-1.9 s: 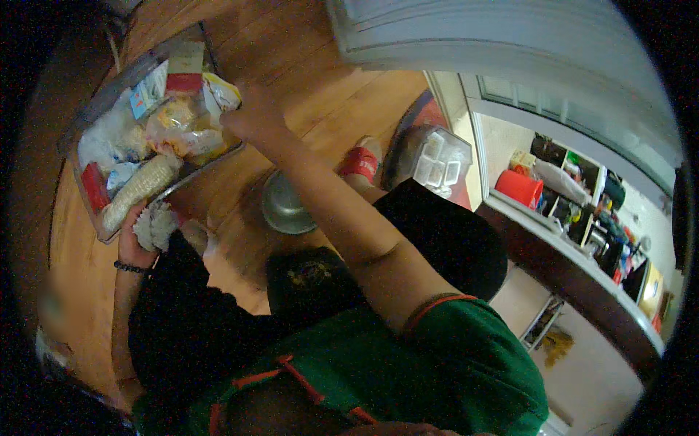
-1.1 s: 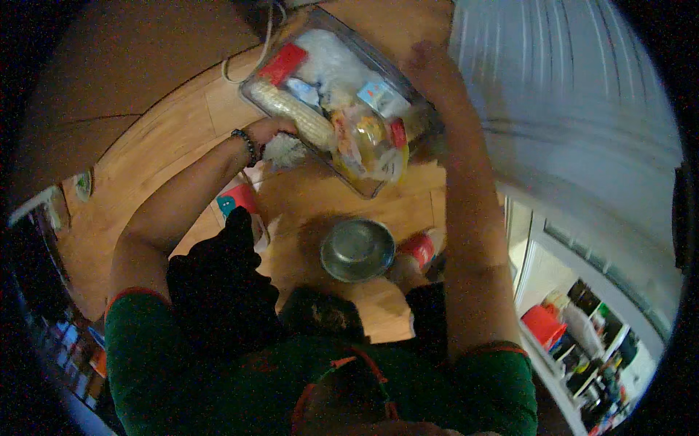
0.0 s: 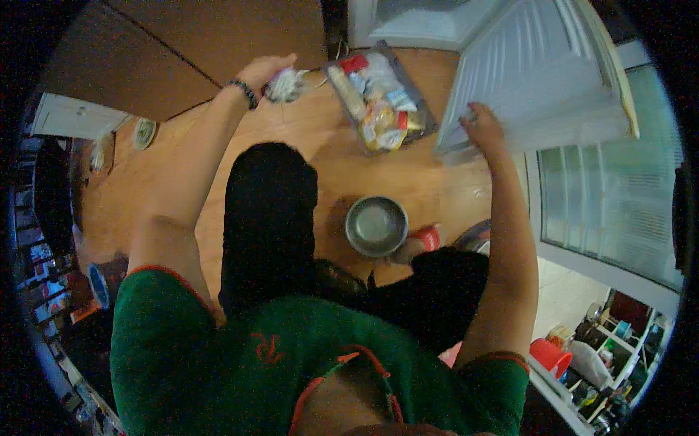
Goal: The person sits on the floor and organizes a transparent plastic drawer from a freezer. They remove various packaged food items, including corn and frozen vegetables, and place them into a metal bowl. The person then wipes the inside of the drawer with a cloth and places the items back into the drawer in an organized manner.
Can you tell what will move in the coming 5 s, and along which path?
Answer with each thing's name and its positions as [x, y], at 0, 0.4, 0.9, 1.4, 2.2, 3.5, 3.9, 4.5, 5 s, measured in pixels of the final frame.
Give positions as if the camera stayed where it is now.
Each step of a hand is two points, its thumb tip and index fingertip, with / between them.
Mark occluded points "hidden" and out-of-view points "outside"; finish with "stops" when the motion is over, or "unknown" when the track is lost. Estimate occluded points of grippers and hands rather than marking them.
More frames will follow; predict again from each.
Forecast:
clear freezer drawer with corn and packaged food: [379, 100] [379, 100] [379, 100] [379, 100] [367, 36] [417, 69] [415, 62] [400, 48] [409, 45]
round metal bowl: [377, 226] [377, 226] [380, 217] [384, 197] stops
white and purple cloth: [285, 85] [340, 96] [337, 140] [340, 135] [341, 108] hidden hidden [382, 79] hidden
white freezer door: [530, 82] [514, 96] stops
left hand: [293, 58]/[293, 70] [329, 83]/[331, 84] [352, 124]/[347, 129] [354, 119]/[350, 125] [353, 95]/[343, 96] [406, 40]/[401, 25] [406, 19]/[407, 8] [383, 59]/[378, 59] [392, 31]/[394, 25]
right hand: [463, 118]/[471, 104] [413, 195]/[416, 184] [395, 211]/[392, 210] [402, 191]/[405, 191] [412, 100]/[412, 99] [446, 80]/[443, 76] [429, 67]/[427, 65] [424, 35]/[415, 33] [434, 34]/[439, 28]

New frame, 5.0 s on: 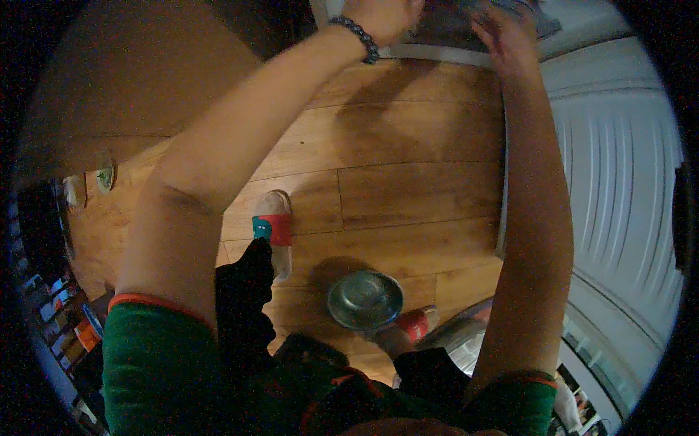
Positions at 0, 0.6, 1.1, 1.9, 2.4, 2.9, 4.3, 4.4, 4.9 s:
clear freezer drawer with corn and packaged food: [459, 20] [452, 15] [454, 24] outside outside outside outside stops
white and purple cloth: hidden hidden hidden hidden hidden hidden [365, 65] [385, 63] [408, 139]
white freezer door: [617, 207] [617, 207] [617, 207] [617, 207] [617, 207] [617, 207] [617, 207] [617, 207] [656, 154]
left hand: outside outside outside outside outside outside [406, 40]/[399, 38] [431, 47]/[425, 40] [510, 333]/[508, 315]
right hand: [492, 6]/outside outside outside outside outside outside [463, 112]/[461, 109] [446, 174]/[446, 170] [628, 249]/[635, 246]

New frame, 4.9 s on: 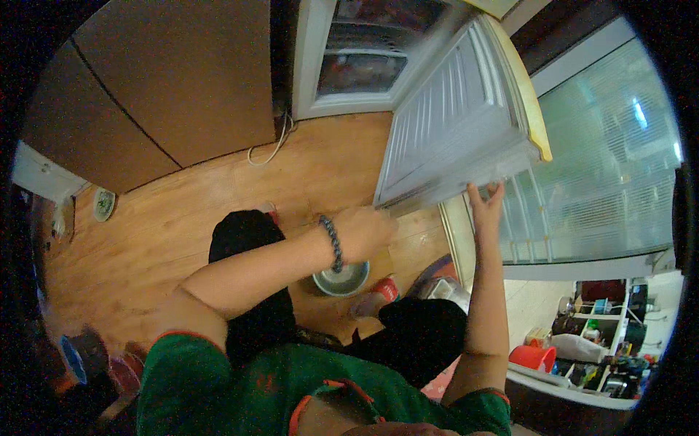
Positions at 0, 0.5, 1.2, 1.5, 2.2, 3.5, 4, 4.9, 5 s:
round metal bowl: [341, 278] [341, 278] [341, 278] [341, 278] [341, 278] [316, 239] [310, 225] stops
white and purple cloth: [318, 179] [337, 218] [307, 193] [305, 203] [280, 319] [306, 273] [311, 266] [261, 163] [249, 175]
white freezer door: [464, 120] [395, 115] [341, 119] stops
clear freezer drawer with small white tubs: [446, 292] [446, 292] [446, 292] [448, 324] [452, 316] [431, 248] stops
left hand: [385, 238]/[383, 232] [356, 201]/[356, 198] [329, 181]/[325, 172] [324, 189]/[321, 182] [292, 302]/[287, 302] [304, 262]/[300, 266] [304, 248]/[310, 256] [268, 144]/[258, 146] [251, 160]/[247, 165]
right hand: [473, 182]/[486, 179] [413, 185]/[431, 160] [404, 360]/[398, 357] [403, 347]/[396, 344] [411, 364]/[410, 361] [439, 295]/[440, 294] [432, 307]/[437, 303] [468, 300]/[467, 294] [462, 273]/[460, 267]

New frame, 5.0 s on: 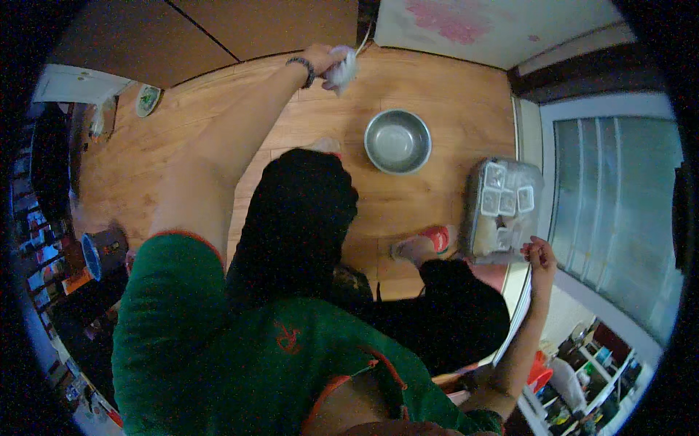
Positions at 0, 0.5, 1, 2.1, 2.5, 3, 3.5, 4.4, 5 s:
white and purple cloth: [342, 69] [356, 75] [357, 81] [338, 121] [391, 112] [393, 137] [390, 151] [390, 147] [404, 145]
left hand: [349, 52]/[341, 59] [363, 91]/[361, 83] [358, 101]/[363, 88] [344, 121]/[347, 111] [392, 112]/[391, 115] [379, 137]/[379, 138] [390, 136]/[389, 143] [393, 132]/[387, 140] [404, 131]/[409, 138]
right hand: [533, 245]/[531, 238] [452, 168]/[448, 162] [419, 131]/[414, 127] [435, 127]/[431, 123] [408, 120]/[406, 115] [395, 159]/[397, 144] [395, 149]/[396, 144] [397, 155]/[401, 139] [414, 137]/[413, 136]

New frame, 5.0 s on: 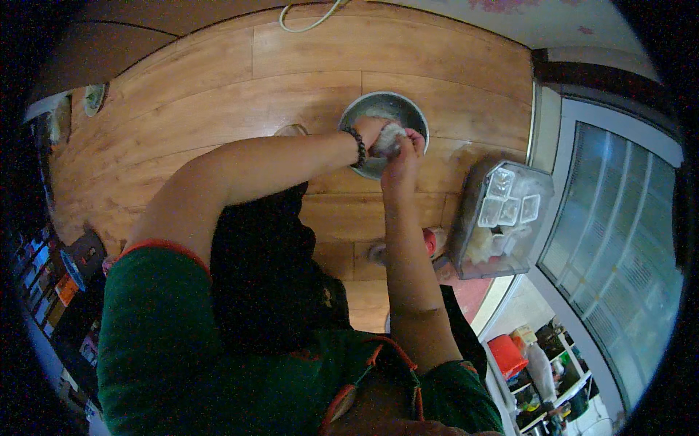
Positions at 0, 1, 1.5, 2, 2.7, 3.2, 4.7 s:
white and purple cloth: [389, 138] [382, 138] [377, 140] [372, 146] [402, 150] [490, 276] [472, 292]
left hand: [390, 118]/[396, 125] [393, 128]/[392, 128] [392, 122]/[389, 127] [389, 125]/[384, 132] [401, 166]/[424, 146] [458, 282]/[501, 240] [481, 201]/[518, 188]
right hand: [402, 133]/[402, 130] [378, 148]/[394, 126] [367, 156]/[371, 140] [373, 154]/[376, 147] [400, 166]/[409, 143] [502, 295]/[512, 276] [548, 300]/[549, 270]

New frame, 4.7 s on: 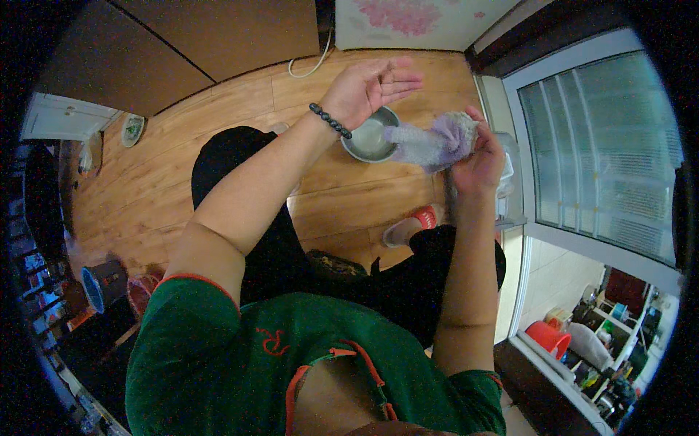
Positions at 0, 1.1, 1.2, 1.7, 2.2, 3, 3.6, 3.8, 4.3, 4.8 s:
white and purple cloth: [435, 143] [418, 160] [417, 162] [428, 154] [426, 145] [417, 124] [423, 125] [428, 128] [431, 128] [434, 129]
left hand: [385, 59]/[408, 63] [364, 43]/[429, 71] [368, 45]/[432, 75] [392, 66]/[412, 81] [417, 139]/[411, 140] [391, 70]/[406, 75] [365, 38]/[409, 76] [361, 34]/[410, 76] [361, 34]/[410, 77] [396, 86]/[408, 88]
right hand: [482, 123]/[469, 107] [429, 114]/[423, 100] [425, 117]/[419, 105] [452, 110]/[441, 105] [472, 108]/[437, 94] [458, 115]/[458, 97] [474, 115]/[474, 100] [477, 115]/[478, 99] stops

